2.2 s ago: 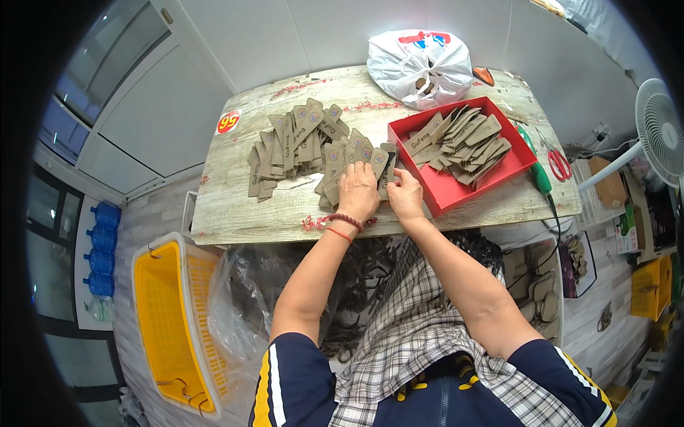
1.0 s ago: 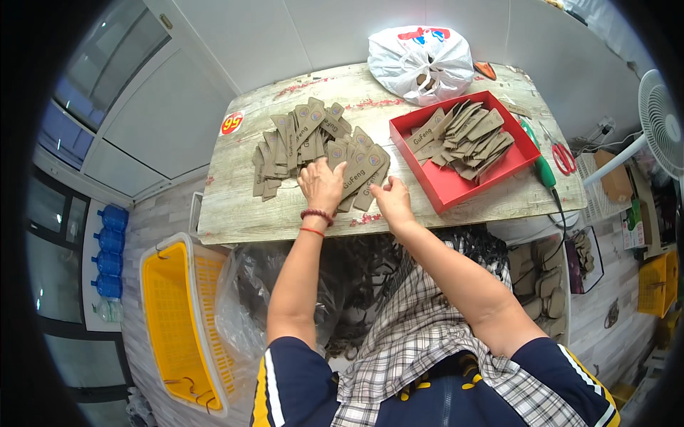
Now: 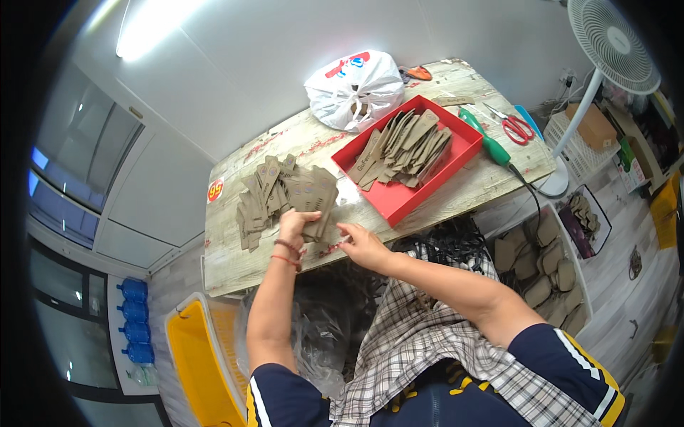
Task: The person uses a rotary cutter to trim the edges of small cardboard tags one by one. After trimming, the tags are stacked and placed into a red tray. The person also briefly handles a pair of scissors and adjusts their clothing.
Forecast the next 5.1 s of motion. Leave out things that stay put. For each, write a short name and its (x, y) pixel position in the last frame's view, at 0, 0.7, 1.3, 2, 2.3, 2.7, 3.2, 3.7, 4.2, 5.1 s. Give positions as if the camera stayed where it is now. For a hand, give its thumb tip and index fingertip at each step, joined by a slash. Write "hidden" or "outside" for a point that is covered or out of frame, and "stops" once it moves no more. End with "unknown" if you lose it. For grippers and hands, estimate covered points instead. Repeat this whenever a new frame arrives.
bunch of brown tags: (313, 196) (432, 153) (429, 160) stops
thick bunch of brown tags: (276, 177) (276, 177) (268, 185) (287, 188) (321, 193) (325, 187) (255, 178) (413, 138) (399, 142) (399, 142)
left hand: (319, 212)/(318, 205) (424, 177)/(406, 171) (280, 176)/(245, 185) (301, 199)/(269, 177) (324, 214)/(304, 173) (320, 208)/(303, 169) (260, 185)/(262, 180) (398, 167)/(401, 121) (376, 147)/(350, 114) (296, 196)/(298, 171)
right hand: (346, 242)/(343, 222) (475, 175)/(477, 166) (483, 173)/(487, 163) stops

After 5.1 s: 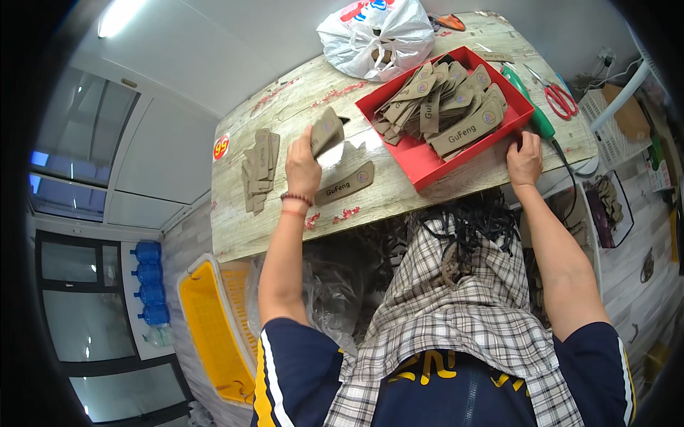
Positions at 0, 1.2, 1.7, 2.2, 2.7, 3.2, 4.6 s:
small stack of brown tags: (326, 132) (454, 86) (449, 101) hidden hidden hidden hidden
single brown GuFeng tag: (344, 185) (475, 118) (474, 126) hidden hidden hidden hidden
fanned stack of brown tags: (260, 169) (260, 169) (260, 169) (262, 169) (279, 149) (396, 64) (451, 100)
left hand: (308, 153)/(310, 125) (448, 117)/(453, 85) (392, 100)/(360, 65) (259, 158)/(271, 164) (290, 152)/(288, 151) (389, 80)/(386, 58) (420, 65)/(404, 53)
right hand: (516, 141)/(522, 134) (513, 144)/(518, 137) (521, 141)/(524, 132) (511, 141)/(513, 133) (509, 138)/(513, 130) (513, 138)/(517, 132) (481, 114)/(502, 99)

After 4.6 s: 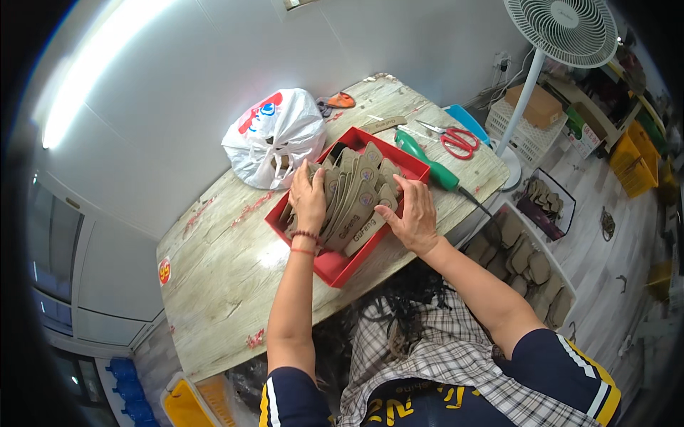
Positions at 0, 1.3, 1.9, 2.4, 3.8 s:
fanned stack of brown tags: (351, 201) (330, 206) stops
thin bundle of black-backed brown tags: (383, 125) (375, 130) (400, 192) (360, 319) (362, 334)
left hand: (319, 171)/(305, 160) (279, 272)/(264, 256) (349, 273)/(349, 251) (361, 327)/(375, 314) (367, 343)/(373, 344)
right hand: (381, 204)/(397, 182) (382, 131)/(384, 124) (400, 184)/(405, 193) (374, 327)/(377, 320) (458, 324)/(460, 317)

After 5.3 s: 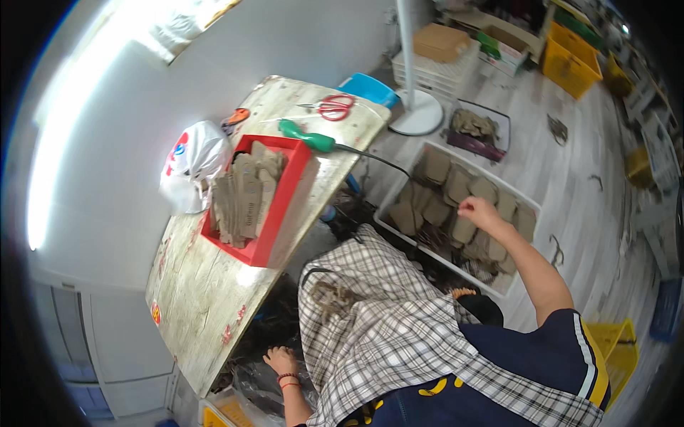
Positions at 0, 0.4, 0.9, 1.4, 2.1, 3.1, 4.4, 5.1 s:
thin bundle of black-backed brown tags: hidden (282, 339) (288, 319) (270, 319) (319, 355) (325, 328) (330, 304) (364, 341)
white tying string: hidden hidden (369, 90) (299, 210) (363, 312) (326, 337) (331, 322) (341, 331)
left hand: (290, 350)/(286, 351) (285, 348)/(288, 346) (293, 323)/(294, 324) (272, 325)/(271, 312) (317, 366)/(315, 367) (327, 332)/(325, 331) (322, 315)/(324, 320) (361, 348)/(362, 343)
right hand: (458, 213)/(460, 209) (378, 114)/(383, 108) (372, 76)/(373, 78) (311, 206)/(306, 206) (418, 220)/(418, 221) (337, 350)/(338, 340) (351, 325)/(353, 322) (336, 336)/(333, 335)

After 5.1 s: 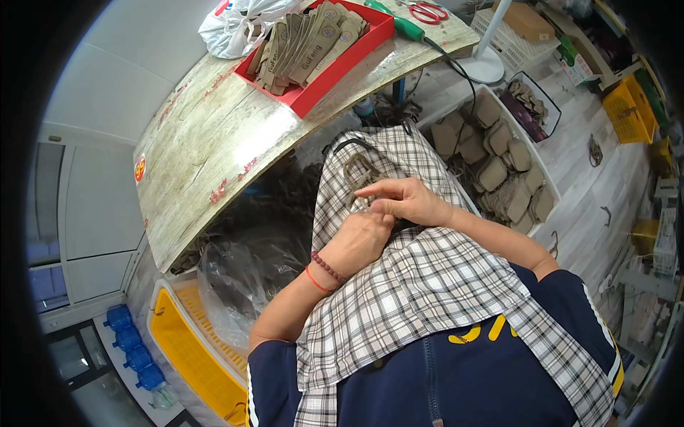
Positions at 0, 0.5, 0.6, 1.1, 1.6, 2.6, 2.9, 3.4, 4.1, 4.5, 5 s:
thin bundle of black-backed brown tags: (393, 222) (387, 225) (383, 235) (384, 245) (395, 237) hidden hidden hidden hidden hidden hidden
white tying string: (371, 203) (386, 202) (393, 207) (398, 216) (398, 200) (387, 207) (384, 207) hidden hidden hidden hidden
left hand: (383, 231)/(383, 226) (376, 212)/(375, 202) (386, 211)/(389, 209) (401, 211)/(411, 220) (399, 209)/(409, 220) (392, 219)/(381, 214) (381, 215)/(375, 209) (379, 217)/(375, 214) (384, 223)/(388, 225) (390, 231)/(393, 233) (376, 218)/(380, 217)
right hand: (371, 203)/(364, 203) (392, 180)/(389, 190) (388, 186)/(385, 194) (402, 190)/(400, 175) (411, 169)/(407, 162) (384, 219)/(379, 214) (388, 216)/(385, 214) (399, 229)/(405, 224) (389, 221)/(393, 213) (391, 224)/(396, 218) (387, 228)/(392, 219)

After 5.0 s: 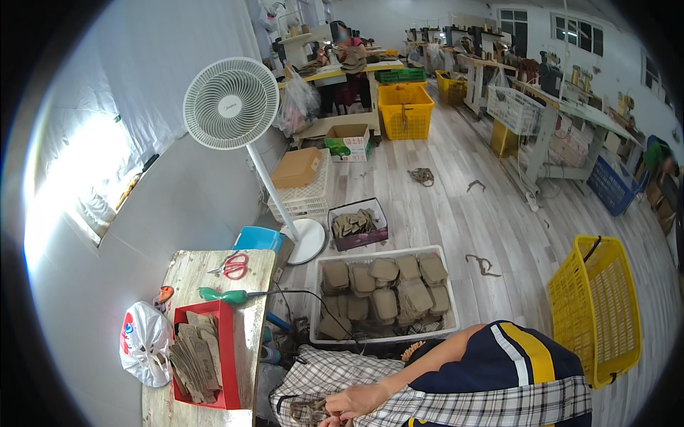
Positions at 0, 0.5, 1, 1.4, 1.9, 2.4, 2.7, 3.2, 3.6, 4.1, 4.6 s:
white tying string: hidden hidden hidden hidden hidden hidden outside (329, 421) (332, 417) (336, 411) hidden
left hand: (333, 419)/(337, 415) (340, 419)/(341, 413) (339, 420)/(341, 411) outside/(339, 418) (339, 426)/(340, 419) (339, 425)/(339, 421) (340, 426)/(339, 423) (342, 424)/(338, 424) (343, 419)/(336, 416) (345, 424)/(338, 417) outside
right hand: (341, 419)/(337, 413) (333, 418)/(329, 413) (334, 414)/(318, 401) (336, 419)/(340, 410) (339, 425)/(342, 415) outside/(342, 422) (338, 426)/(340, 421) (338, 419)/(337, 416) (344, 416)/(341, 415) (347, 416)/(346, 415) (354, 404)/(356, 399)

